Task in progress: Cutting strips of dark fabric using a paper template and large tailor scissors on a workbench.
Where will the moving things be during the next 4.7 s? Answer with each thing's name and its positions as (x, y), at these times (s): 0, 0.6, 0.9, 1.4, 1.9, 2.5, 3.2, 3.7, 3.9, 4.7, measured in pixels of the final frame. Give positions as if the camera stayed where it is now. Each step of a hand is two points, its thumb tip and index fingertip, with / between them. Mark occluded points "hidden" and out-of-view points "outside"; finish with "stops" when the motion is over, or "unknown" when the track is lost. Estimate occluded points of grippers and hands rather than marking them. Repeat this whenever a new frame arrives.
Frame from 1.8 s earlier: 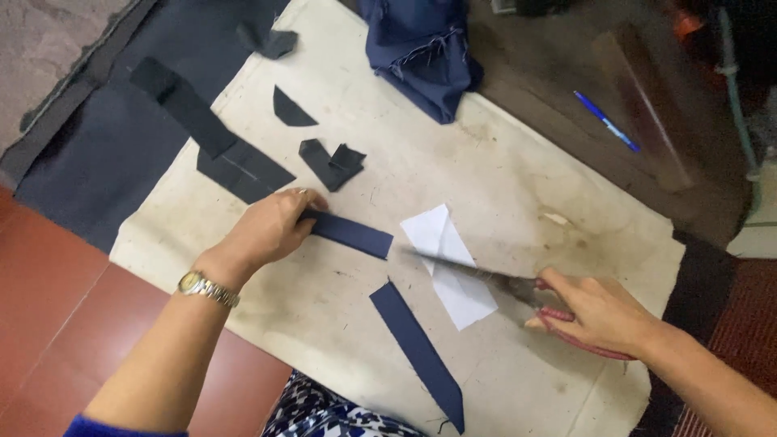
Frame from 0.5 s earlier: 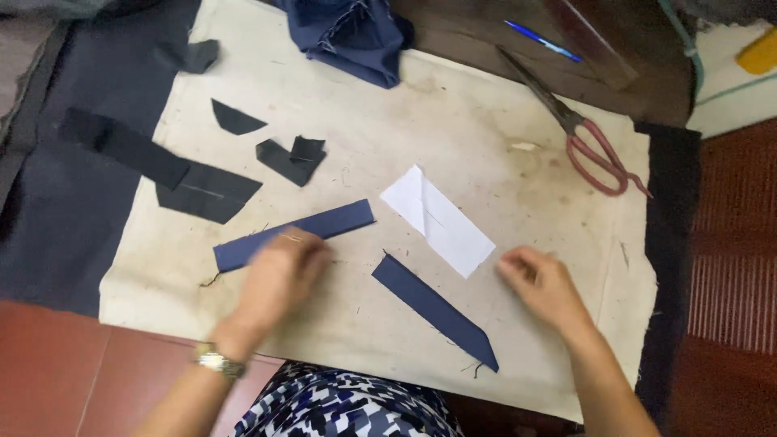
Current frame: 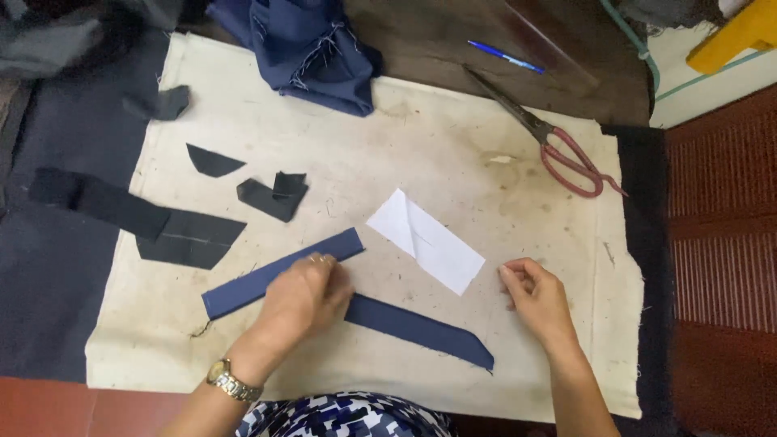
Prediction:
rectangular navy fabric strip: (282, 273) (282, 273) (282, 273) (282, 273) (282, 273) (317, 247) (404, 213) stops
white paper template: (426, 240) (435, 245) (382, 177) (255, 106) stops
left hand: (345, 298)/(332, 281) (388, 212)/(383, 210) (345, 138)/(337, 142) (179, 75)/(165, 52) (226, 257)/(220, 260) (253, 282)/(244, 275) (342, 215)/(337, 195) (375, 257)/(368, 211) (369, 257)/(362, 213) (256, 200)/(254, 185)
right hand: (504, 272)/(501, 272) (512, 248)/(507, 256) (510, 247)/(513, 252) (512, 246)/(512, 255) (419, 242)/(420, 239) (389, 234)/(395, 230) (473, 226)/(477, 222) (448, 250)/(449, 222) (469, 252)/(466, 226) (466, 222)/(456, 217)

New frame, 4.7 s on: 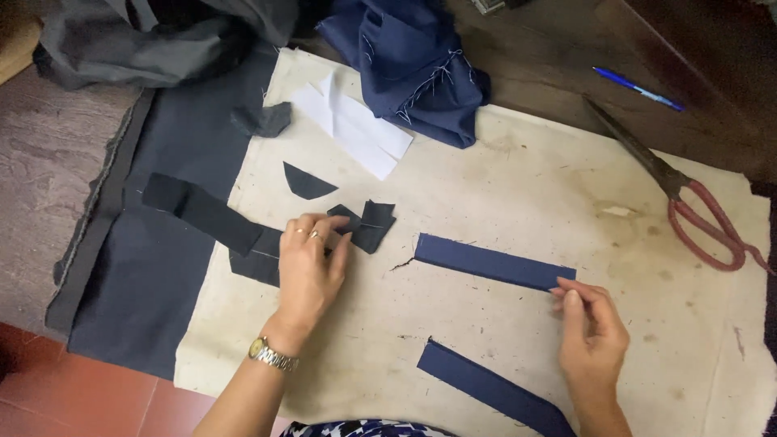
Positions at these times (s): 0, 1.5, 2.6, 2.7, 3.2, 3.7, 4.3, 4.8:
black fabric strip: (378, 215) (454, 333) (446, 320) (450, 299) (461, 256) stops
left hand: (345, 235)/(346, 219) (443, 316)/(453, 317) (419, 304)/(410, 304) (421, 286)/(414, 282) (422, 245)/(416, 245) (422, 248)/(416, 246) stops
right hand: (576, 295)/(562, 284) (474, 329)/(463, 320) (468, 341)/(458, 327) (478, 321)/(473, 306) (496, 273)/(497, 263) (506, 272)/(507, 270) (510, 270)/(513, 268) (515, 268)/(517, 266)

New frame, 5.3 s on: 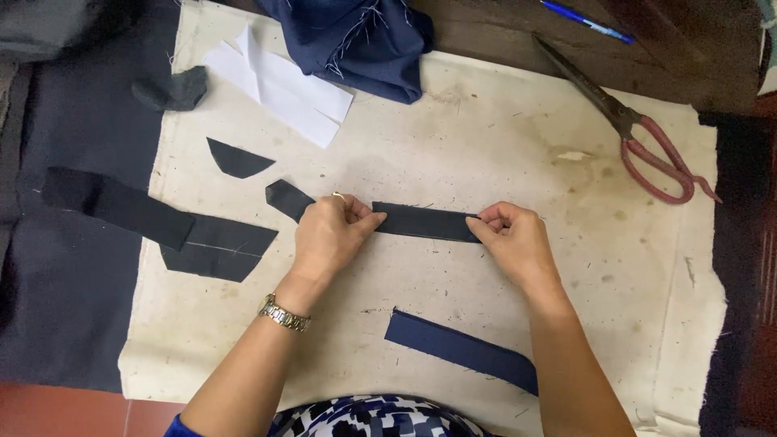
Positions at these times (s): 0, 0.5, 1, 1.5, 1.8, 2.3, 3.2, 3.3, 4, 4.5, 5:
red-handled tailor scissors: (623, 119) (623, 119) (623, 119) (623, 119) (623, 119) (623, 119) (631, 126) (631, 127) (671, 219) (567, 292) (548, 308)
black fabric strip: (424, 222) (421, 222) (427, 222) (445, 229) (443, 214) (431, 179) (416, 179) (417, 179) (592, 122) (498, 159) (484, 161)
left hand: (376, 220)/(369, 226) (371, 220)/(368, 221) (360, 214)/(357, 213) (454, 252)/(468, 204) (433, 218)/(436, 193) (404, 185)/(401, 168) (357, 157)/(375, 172) (362, 159)/(375, 174) (598, 95)/(598, 84) (457, 170)/(453, 167) (445, 164)/(440, 163)
right hand: (474, 225)/(477, 225) (475, 225)/(477, 224) (478, 225)/(480, 223) (463, 233)/(469, 228) (489, 204)/(495, 212) (495, 157)/(500, 155) (649, 182)/(658, 121) (642, 183)/(660, 121) (615, 276)/(638, 230) (561, 315)/(556, 302) (581, 335)/(542, 307)

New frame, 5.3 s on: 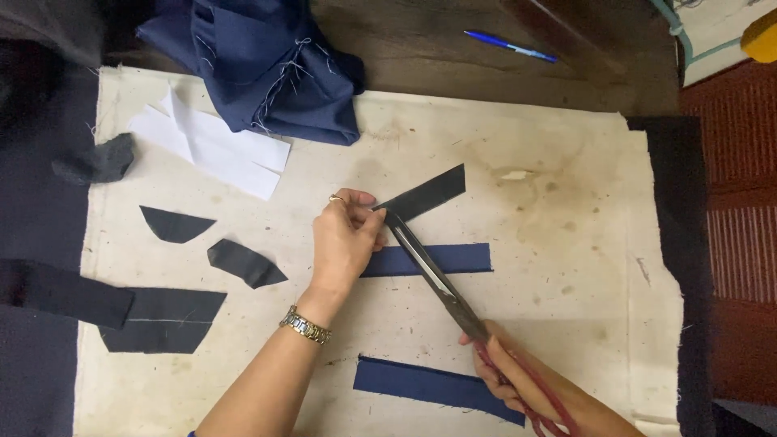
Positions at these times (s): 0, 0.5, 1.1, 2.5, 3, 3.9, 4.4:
red-handled tailor scissors: (471, 325) (454, 321) (453, 320) (452, 322) (452, 321) (558, 174) (537, 150)
tiny black fabric offcut: hidden hidden hidden hidden hidden (254, 226) (87, 216)
left hand: (380, 211)/(374, 207) (377, 211)/(372, 210) (373, 215)/(376, 214) (368, 219)/(356, 217) (367, 218)/(356, 217) (248, 225)/(227, 226) (77, 214)/(54, 219)
right hand: (487, 333)/(458, 344) (477, 335)/(447, 339) (457, 333)/(437, 343) (449, 341)/(440, 343) (452, 335)/(441, 349) (549, 205)/(570, 177) (515, 184)/(514, 180)

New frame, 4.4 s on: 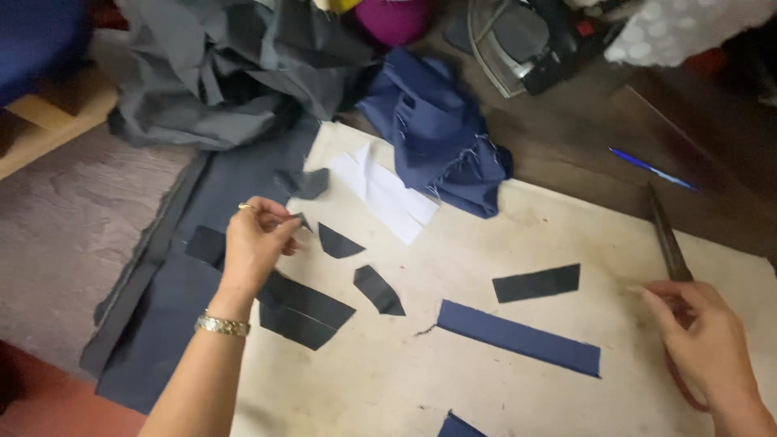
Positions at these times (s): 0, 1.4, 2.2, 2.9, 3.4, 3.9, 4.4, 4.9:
red-handled tailor scissors: (677, 273) (690, 296) stops
black fabric strip: (537, 284) (537, 284) (539, 284) (485, 327) (486, 327) (484, 325) (488, 327) (491, 328)
left hand: (298, 219)/(285, 218) (428, 291)/(430, 288) (493, 283)/(486, 280) (444, 305)/(448, 295) (445, 306)/(447, 294) (439, 310)/(438, 306) (462, 351)/(467, 328) (461, 350)/(467, 328)
right hand: (648, 298)/(647, 294) (597, 270)/(600, 267) (594, 285)/(593, 284) (529, 342)/(537, 338) (533, 340)/(539, 337) stops

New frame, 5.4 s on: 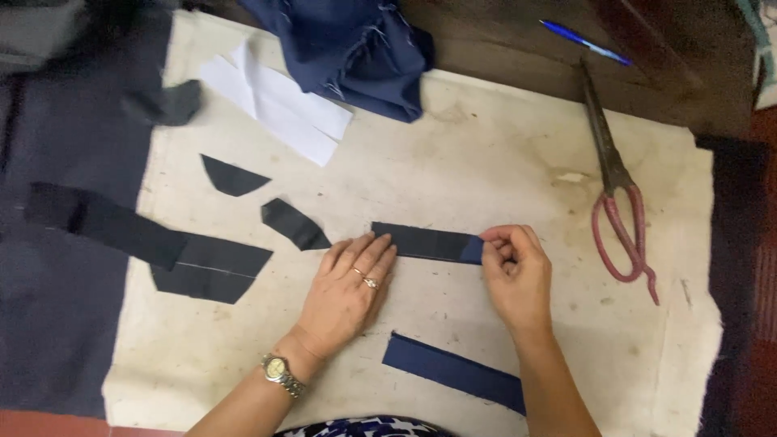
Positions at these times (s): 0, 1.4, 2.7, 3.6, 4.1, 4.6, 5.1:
short black fabric piece with angled ends: (295, 226) (430, 309) (479, 294) (529, 246) (510, 258) stops
left hand: (390, 275)/(395, 250) (411, 303)/(394, 300) (440, 304)/(437, 299) (480, 248)/(482, 242) (459, 262)/(458, 265) (461, 252)/(458, 257) (461, 251)/(457, 257)
right hand: (490, 247)/(484, 241) (441, 319)/(428, 302) (497, 305)/(494, 293) (550, 258)/(553, 246) (539, 271)/(540, 265) (540, 265)/(540, 261) (543, 264)/(540, 265)

